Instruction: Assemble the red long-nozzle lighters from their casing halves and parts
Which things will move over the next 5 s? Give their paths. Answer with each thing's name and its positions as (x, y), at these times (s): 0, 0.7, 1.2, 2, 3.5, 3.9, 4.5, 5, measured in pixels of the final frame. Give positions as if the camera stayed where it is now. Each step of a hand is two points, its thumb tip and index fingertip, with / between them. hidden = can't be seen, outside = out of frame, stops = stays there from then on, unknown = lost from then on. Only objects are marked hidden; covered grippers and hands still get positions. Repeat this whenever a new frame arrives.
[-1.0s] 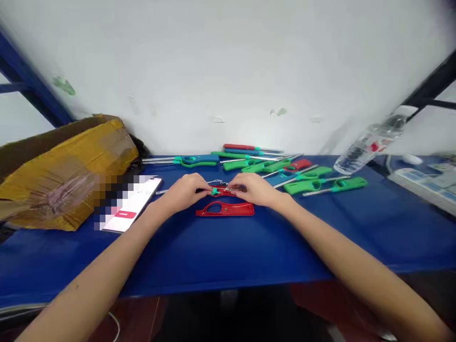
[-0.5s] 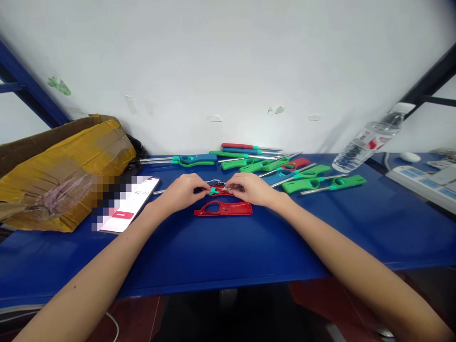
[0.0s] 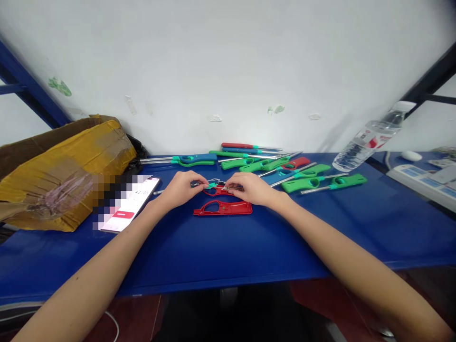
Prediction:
small teal lighter trigger: (212, 185) (208, 183) (208, 184) (212, 188) (219, 181) (222, 177) (222, 187) (220, 187)
left hand: (206, 185)/(208, 187) (205, 182)/(205, 184) (205, 183)/(203, 184) (210, 189)/(210, 188) (214, 178)/(213, 173) (211, 195)/(212, 179) (209, 190)/(210, 186) (206, 189)/(206, 190)
right hand: (229, 191)/(225, 190) (230, 190)/(225, 190) (230, 190)/(225, 190) (229, 191)/(225, 190) (221, 184)/(219, 182) (226, 176)/(218, 176) (219, 193)/(218, 187) (218, 192)/(215, 186)

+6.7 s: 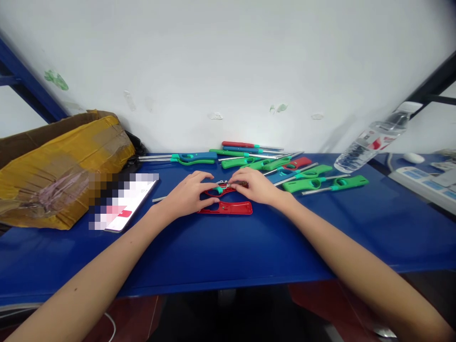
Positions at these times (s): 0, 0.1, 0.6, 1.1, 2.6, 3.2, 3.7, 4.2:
right hand: (232, 185)/(228, 185) (231, 187)/(225, 187) (231, 184)/(223, 182) (232, 185)/(225, 186) (226, 189)/(221, 191) stops

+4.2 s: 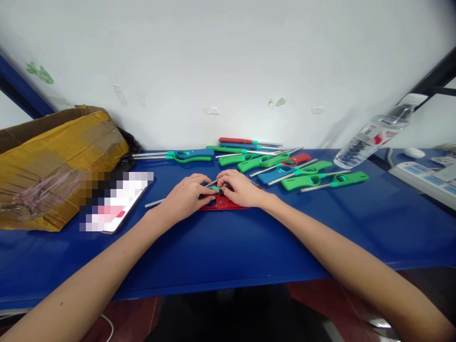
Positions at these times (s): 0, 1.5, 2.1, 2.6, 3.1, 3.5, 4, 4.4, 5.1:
left hand: (213, 198)/(217, 195) (213, 198)/(217, 194) (213, 195)/(214, 188) (205, 191)/(207, 189) (205, 190)/(208, 188) (203, 190)/(207, 191) (199, 193)/(210, 192) (200, 193)/(209, 192) (219, 201)/(219, 192)
right hand: (224, 188)/(219, 191) (225, 189)/(219, 191) (224, 181)/(215, 178) (221, 181)/(219, 183) (219, 179)/(216, 182) (221, 187)/(217, 186) (226, 187)/(218, 186) (229, 186)/(225, 187) (229, 187)/(224, 188)

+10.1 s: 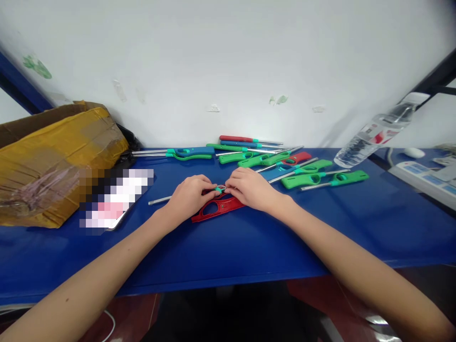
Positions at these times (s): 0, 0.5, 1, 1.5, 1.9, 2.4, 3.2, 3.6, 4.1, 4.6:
right hand: (226, 189)/(228, 191) (226, 188)/(224, 190) (226, 190)/(223, 191) (233, 188)/(233, 190) (231, 189)/(231, 189) (235, 189)/(231, 187) (236, 187)/(230, 185) (232, 188)/(230, 190) stops

